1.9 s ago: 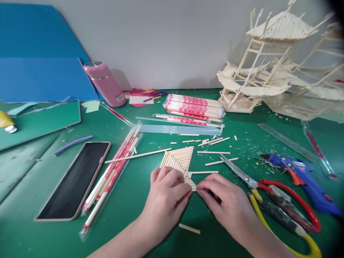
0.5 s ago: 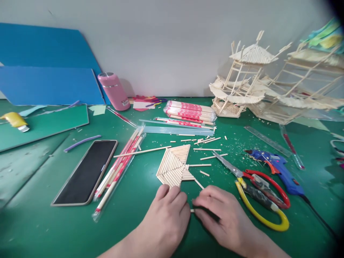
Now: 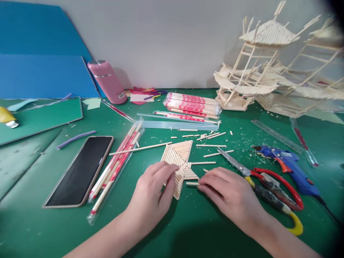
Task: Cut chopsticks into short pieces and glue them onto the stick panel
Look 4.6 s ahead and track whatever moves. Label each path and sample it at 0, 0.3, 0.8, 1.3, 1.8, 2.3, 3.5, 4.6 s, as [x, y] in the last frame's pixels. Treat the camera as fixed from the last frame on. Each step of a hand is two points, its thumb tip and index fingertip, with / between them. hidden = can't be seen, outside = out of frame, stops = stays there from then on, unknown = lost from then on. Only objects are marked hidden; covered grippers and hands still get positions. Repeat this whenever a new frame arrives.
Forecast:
left hand: [177, 181]/[183, 179] [177, 177]/[183, 173] [179, 178]/[185, 178] [183, 182]/[188, 184] [184, 180]/[186, 187] [183, 181]/[182, 185] [183, 180]/[187, 186] [183, 179]/[187, 185]
right hand: [203, 189]/[199, 190] [199, 184]/[194, 184] [199, 183]/[194, 183] [200, 181]/[195, 170] [199, 180]/[197, 170] [199, 180]/[197, 182] [198, 182]/[199, 182] [201, 180]/[198, 181]

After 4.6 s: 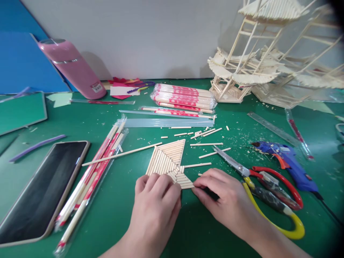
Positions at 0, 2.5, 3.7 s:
short chopstick piece: [187, 187] [183, 215] [182, 214]
blue hot glue gun: [285, 159] [239, 206] [233, 207]
left hand: [177, 189]/[181, 195] [183, 225]/[185, 216] [184, 224]/[186, 217]
right hand: [198, 188]/[194, 189] [246, 219]/[235, 201] [236, 224]/[229, 211]

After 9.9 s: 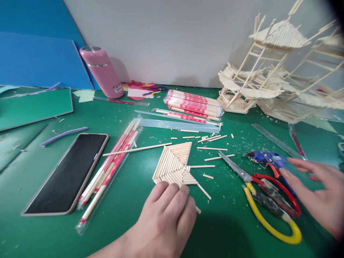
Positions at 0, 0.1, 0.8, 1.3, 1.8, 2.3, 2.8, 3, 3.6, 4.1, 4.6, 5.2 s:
short chopstick piece: [193, 205] [194, 204] [193, 203] [192, 188] [190, 186] stops
left hand: [192, 211]/[194, 206] [191, 207]/[192, 207] [188, 202]/[190, 208] [179, 194]/[184, 185] [180, 193]/[183, 187] [179, 192]/[182, 187] [178, 192]/[183, 187] [178, 192]/[183, 187] [181, 189]/[183, 188] [182, 188]/[183, 187] [182, 184]/[183, 186] [183, 183]/[183, 186]

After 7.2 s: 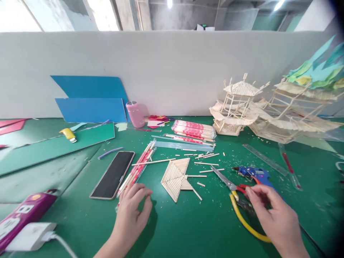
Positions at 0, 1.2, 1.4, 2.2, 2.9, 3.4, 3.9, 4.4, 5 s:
longer chopstick piece: [212, 171] [212, 171] [212, 171] [212, 171] [212, 171] [210, 167] [206, 196] [193, 214] [194, 198]
left hand: [148, 195]/[153, 196] [160, 188]/[162, 175] [162, 190]/[164, 176] [164, 189]/[165, 174] [177, 180]/[182, 177] [200, 160]/[201, 166] [186, 187]/[189, 193] [183, 201]/[181, 211] [178, 184]/[180, 185]
right hand: [248, 193]/[250, 194] [203, 183]/[200, 177] [204, 183]/[200, 178] [206, 179]/[200, 179] [229, 170]/[230, 173] [256, 215]/[250, 201] [221, 195]/[216, 181] [203, 207]/[197, 209] [199, 195]/[194, 192]

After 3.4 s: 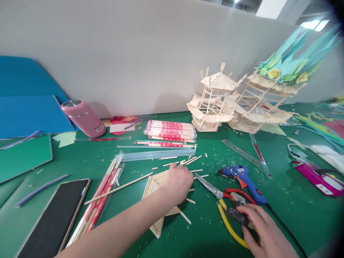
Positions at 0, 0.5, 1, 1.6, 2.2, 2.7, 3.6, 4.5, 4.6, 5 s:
longer chopstick piece: [195, 178] [195, 226] [182, 255] [181, 222] [181, 219] stops
left hand: [183, 176]/[185, 181] [169, 227]/[174, 237] [168, 250]/outside [158, 218]/[162, 218] [160, 218]/[164, 219] [159, 219]/[164, 218] [162, 220]/[167, 219] [163, 219]/[169, 222] stops
right hand: [245, 225]/[238, 210] [213, 227]/[206, 211] [194, 247]/[187, 253] [187, 224]/[180, 222] [186, 221]/[179, 217] [185, 221]/[179, 218] [187, 223]/[182, 217] [189, 218]/[183, 214] stops

